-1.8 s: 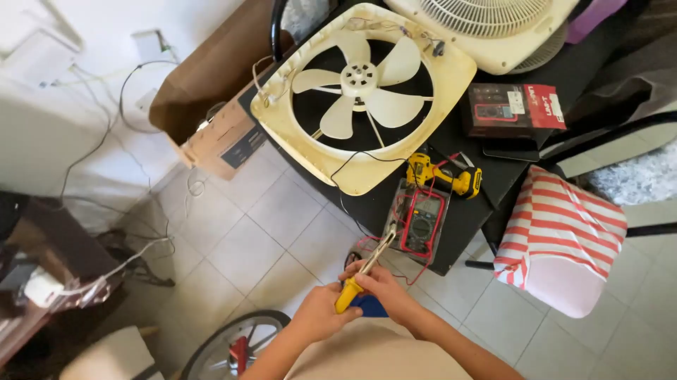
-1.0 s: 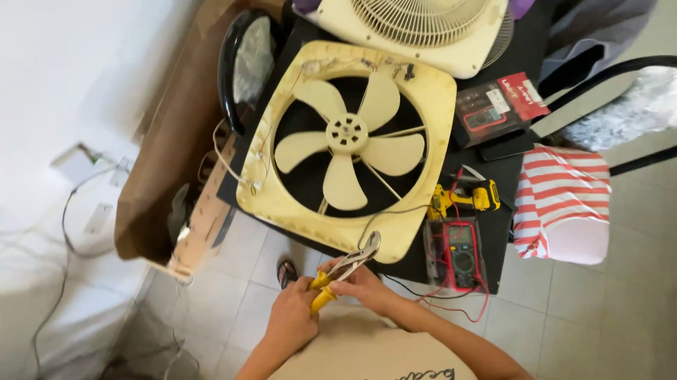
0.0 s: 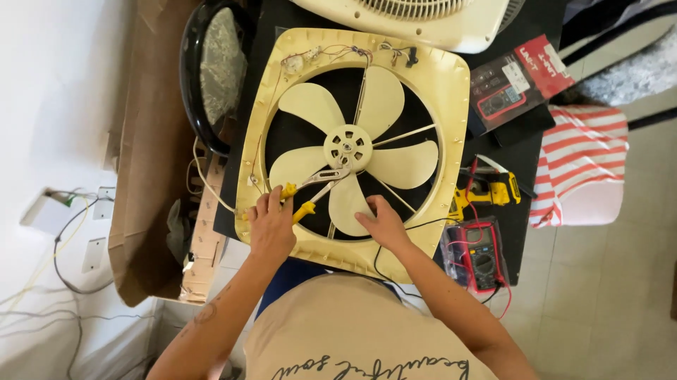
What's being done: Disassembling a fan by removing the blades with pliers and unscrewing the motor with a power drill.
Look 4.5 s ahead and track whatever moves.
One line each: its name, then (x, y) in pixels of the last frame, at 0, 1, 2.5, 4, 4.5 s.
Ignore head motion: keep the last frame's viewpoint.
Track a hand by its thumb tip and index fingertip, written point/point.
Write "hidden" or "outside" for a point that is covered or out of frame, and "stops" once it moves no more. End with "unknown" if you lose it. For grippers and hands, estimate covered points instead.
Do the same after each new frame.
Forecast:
yellow-handled pliers: (309, 190) (307, 172) (317, 178) (289, 197) (314, 196)
left hand: (282, 221)/(290, 199) (291, 184)/(291, 186) (295, 197)/(297, 203) (292, 245)/(287, 223) (295, 235)/(298, 219)
right hand: (354, 216)/(367, 203) (368, 184)/(381, 171) (352, 176)/(376, 142) (339, 146)/(348, 147) (345, 149)/(351, 142)

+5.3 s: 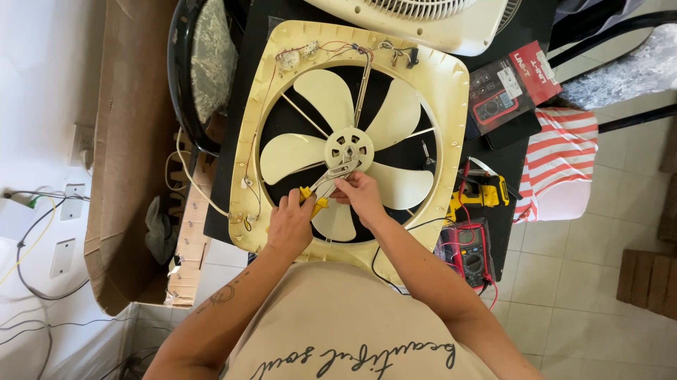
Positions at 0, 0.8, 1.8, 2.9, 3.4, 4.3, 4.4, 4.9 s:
yellow-handled pliers: (325, 186) (323, 186) (348, 192) (260, 217) (269, 219) stops
left hand: (304, 220)/(311, 199) (307, 223)/(305, 203) (361, 237)/(346, 224) (291, 247)/(281, 242) (293, 250)/(286, 243) (296, 257)/(288, 247) stops
right hand: (335, 179)/(338, 181) (334, 179)/(337, 183) (364, 197)/(368, 185) (344, 155)/(340, 156) (339, 158)/(335, 147) (343, 155)/(351, 150) (347, 155)/(349, 152) (349, 151)/(343, 144)

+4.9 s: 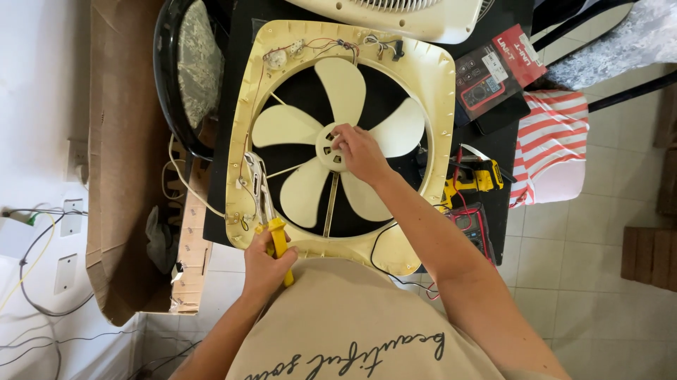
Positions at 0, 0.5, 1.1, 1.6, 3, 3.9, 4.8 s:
yellow-handled pliers: (268, 211) (269, 210) (266, 214) (258, 215) (323, 233) (311, 230) (310, 230)
small metal nut: hidden hidden hidden (386, 142) hidden (499, 199) (499, 199)
left hand: (294, 252)/(286, 243) (296, 250)/(287, 241) (292, 250)/(283, 241) (286, 247)/(280, 242) (348, 271)/(340, 264) (348, 262)/(338, 258) (346, 265)/(335, 259)
right hand: (340, 143)/(334, 136) (336, 147)/(338, 143) (333, 145)/(334, 144) (373, 139)/(376, 136) (529, 144)/(538, 141) (495, 132)/(496, 98) (495, 122)/(522, 114)

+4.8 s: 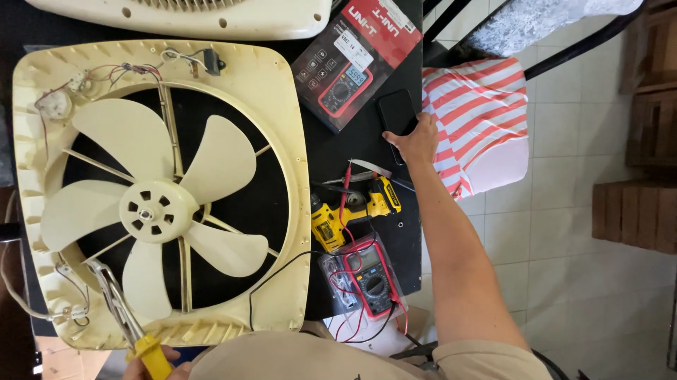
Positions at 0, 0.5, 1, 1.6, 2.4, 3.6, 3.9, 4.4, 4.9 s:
yellow-handled pliers: (132, 329) hidden hidden (118, 339) (52, 341) (55, 323) (57, 323) (48, 332) (51, 331)
cream five-blade fan propeller: (154, 211) (154, 211) (154, 211) (154, 211) (159, 212) (161, 210) (156, 209) (126, 211) (143, 148)
right hand: (386, 132)/(417, 116) (387, 142)/(424, 118) (386, 138)/(423, 121) (331, 185)/(333, 190) (165, 244)/(167, 179) (169, 242)/(164, 178) (166, 243)/(161, 178) (139, 247)/(128, 175) (153, 188)/(145, 103)

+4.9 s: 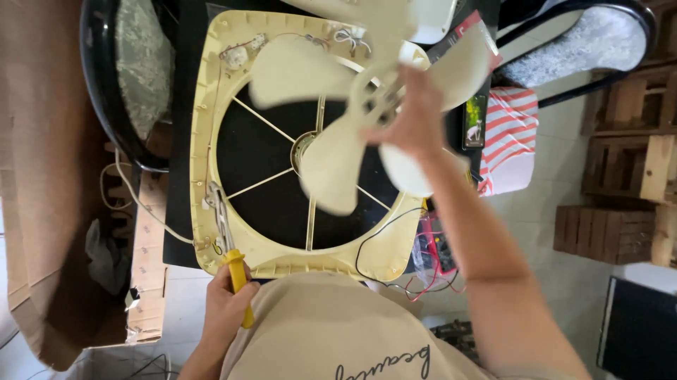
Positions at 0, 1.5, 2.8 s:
yellow-handled pliers: (230, 246) (236, 259) (260, 277)
left hand: (257, 285)/(251, 281) (262, 285)/(257, 278) (286, 323)/(277, 315)
right hand: (362, 131)/(395, 65) outside (451, 206)/(455, 201)

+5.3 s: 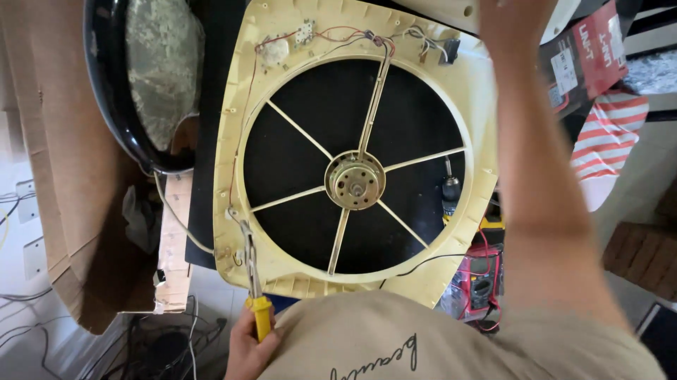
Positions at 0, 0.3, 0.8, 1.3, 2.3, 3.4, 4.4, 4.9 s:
yellow-handled pliers: (256, 290) (268, 292) (258, 306) (219, 307) (184, 282) (297, 302) (367, 302) (368, 305)
left hand: (282, 328)/(274, 322) (287, 334)/(281, 327) (275, 354)/(268, 345) (238, 352)/(234, 340) (196, 326)/(189, 323) (301, 351)/(295, 343) (353, 340)/(348, 326) (356, 343)/(354, 324)
right hand: (468, 4)/(472, 20) (375, 192)/(389, 176) (338, 208)/(370, 167) (338, 207)/(365, 171) (342, 206)/(368, 170) (416, 267)/(419, 262) (404, 300)/(385, 284) (396, 302)/(380, 284)

